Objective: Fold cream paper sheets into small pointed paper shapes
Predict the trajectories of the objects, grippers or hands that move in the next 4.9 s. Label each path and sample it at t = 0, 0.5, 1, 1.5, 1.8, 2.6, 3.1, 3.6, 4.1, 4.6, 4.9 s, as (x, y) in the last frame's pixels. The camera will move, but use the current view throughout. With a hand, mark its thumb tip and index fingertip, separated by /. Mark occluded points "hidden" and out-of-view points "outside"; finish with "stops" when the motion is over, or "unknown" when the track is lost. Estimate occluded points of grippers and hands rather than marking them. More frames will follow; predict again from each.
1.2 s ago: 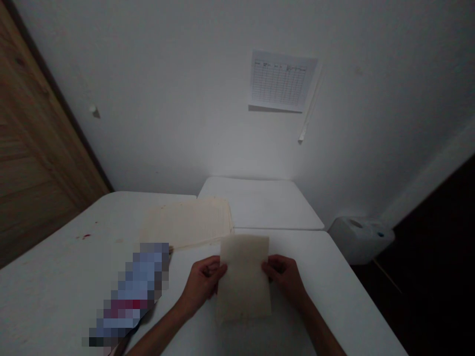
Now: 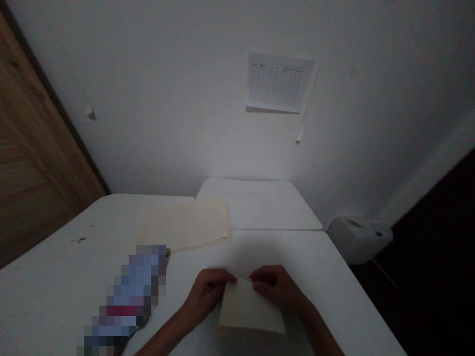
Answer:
cream paper sheet: (250, 307) (248, 279) (247, 274) (249, 284) (250, 282) (254, 275) (246, 281) (246, 280) (253, 276) (246, 274) (247, 272)
left hand: (231, 281)/(236, 286) (223, 262)/(228, 261) (228, 265)/(225, 280) (230, 266)/(227, 283) (229, 267)/(229, 274) (219, 261)/(221, 258) (231, 267)/(229, 286) (229, 266)/(228, 281) (227, 263)/(225, 278) (228, 265)/(227, 271) (226, 264)/(223, 276)
right hand: (254, 287)/(251, 282) (260, 268)/(258, 263) (263, 260)/(256, 258) (256, 268)/(253, 258) (257, 267)/(256, 258) (262, 262)/(262, 253) (253, 268)/(257, 256) (255, 265)/(254, 256) (279, 251)/(266, 257) (269, 256)/(269, 261) (269, 256)/(274, 263)

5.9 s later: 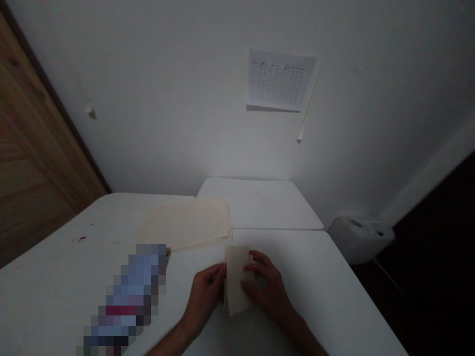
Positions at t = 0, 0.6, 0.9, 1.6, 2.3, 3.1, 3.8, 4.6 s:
cream paper sheet: (238, 280) (240, 283) (246, 293) (246, 299) (246, 306) (245, 307) (248, 312) (251, 311)
left hand: (230, 267)/(236, 271) (236, 272)/(238, 276) (239, 275)/(240, 280) (234, 269)/(235, 274) (235, 272)/(237, 278) (234, 270)/(236, 280) (235, 272)/(235, 278) (233, 273)/(232, 282)
right hand: (246, 284)/(245, 270) (250, 272)/(256, 251) (251, 273)/(256, 251) (248, 277)/(252, 256) (250, 271)/(252, 265) (256, 265)/(253, 269) (255, 267)/(256, 276) (254, 269)/(253, 276)

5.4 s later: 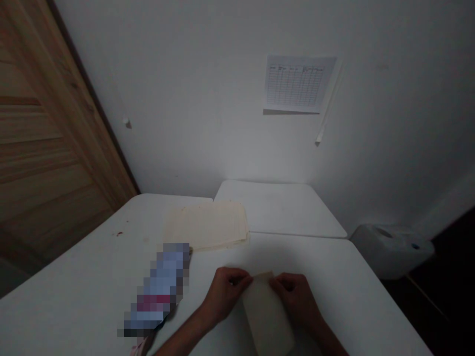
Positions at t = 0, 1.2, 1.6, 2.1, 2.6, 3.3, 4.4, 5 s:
cream paper sheet: (267, 315) (268, 288) (262, 281) (259, 275) (257, 278) (255, 288) (256, 281) (254, 286)
left hand: (252, 277)/(251, 290) (260, 279)/(254, 296) (253, 271)/(249, 289) (249, 268)/(245, 285) (248, 274)/(239, 290) (241, 281)/(238, 293) (247, 310)/(258, 306) (248, 342)/(261, 317)
right hand: (269, 279)/(268, 291) (279, 267)/(274, 274) (274, 271)/(270, 281) (273, 272)/(271, 284) (272, 276)/(272, 286) (268, 279)/(264, 274) (273, 327)/(266, 270) (274, 326)/(266, 270)

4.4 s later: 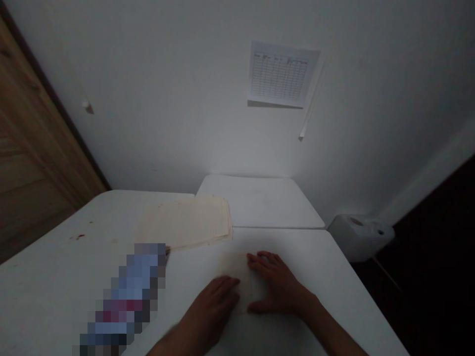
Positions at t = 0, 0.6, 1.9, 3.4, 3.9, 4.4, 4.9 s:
left hand: (227, 306)/(239, 302) (227, 338)/(241, 312) (232, 293)/(236, 263) (233, 310)/(237, 301) (226, 307)/(237, 301) (226, 320)/(242, 311) (224, 307)/(236, 297)
right hand: (252, 321)/(248, 265) (253, 319)/(248, 265) (251, 314)/(247, 265) (255, 292)/(250, 267) (251, 308)/(247, 301) (255, 295)/(249, 298) (260, 287)/(255, 288)

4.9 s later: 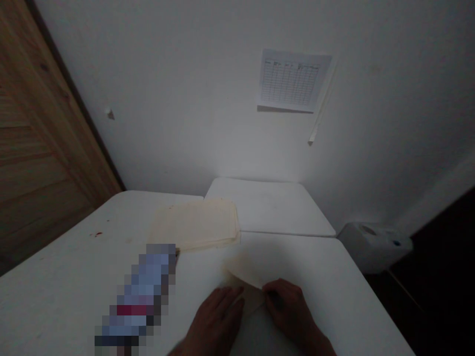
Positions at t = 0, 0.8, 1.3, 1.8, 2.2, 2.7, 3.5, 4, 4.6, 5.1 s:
cream paper sheet: (246, 284) (246, 287) (248, 294) (252, 291) (251, 292) (246, 295) (244, 295) (246, 294) stops
left hand: (232, 313)/(244, 303) (224, 274)/(225, 266) (224, 284)/(229, 274) (220, 329)/(249, 315) (227, 330)/(252, 316) (221, 333)/(243, 318) (236, 308)/(245, 278) (231, 317)/(236, 274) (224, 335)/(245, 316) (228, 332)/(252, 319)
right hand: (269, 295)/(264, 295) (266, 286)/(271, 276) (269, 279)/(272, 267) (272, 279)/(276, 262) (277, 282)/(268, 265) (257, 301)/(246, 289) (255, 303)/(244, 275) (264, 297)/(260, 267) (267, 297)/(258, 295) (268, 316)/(259, 291)

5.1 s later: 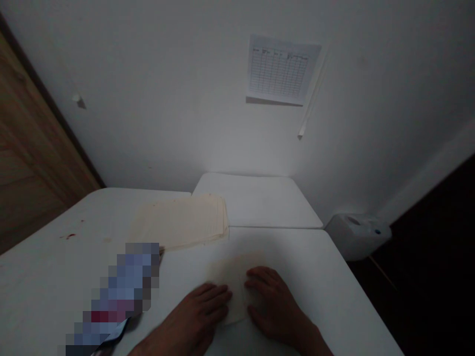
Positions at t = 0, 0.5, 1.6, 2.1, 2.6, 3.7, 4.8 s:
cream paper sheet: (237, 290) (236, 288) (238, 285) (239, 285) (240, 285) (243, 282) (247, 279)
left hand: (214, 329)/(239, 314) (210, 315)/(226, 307) (227, 279)/(230, 279) (230, 274)/(231, 280) (229, 278)/(237, 277) (237, 288)/(244, 284) (236, 288)/(243, 282)
right hand: (255, 309)/(247, 286) (255, 315)/(247, 286) (250, 318)/(244, 276) (249, 316)/(246, 275) (249, 316)/(246, 275) (249, 316)/(244, 291) (255, 337)/(249, 327)

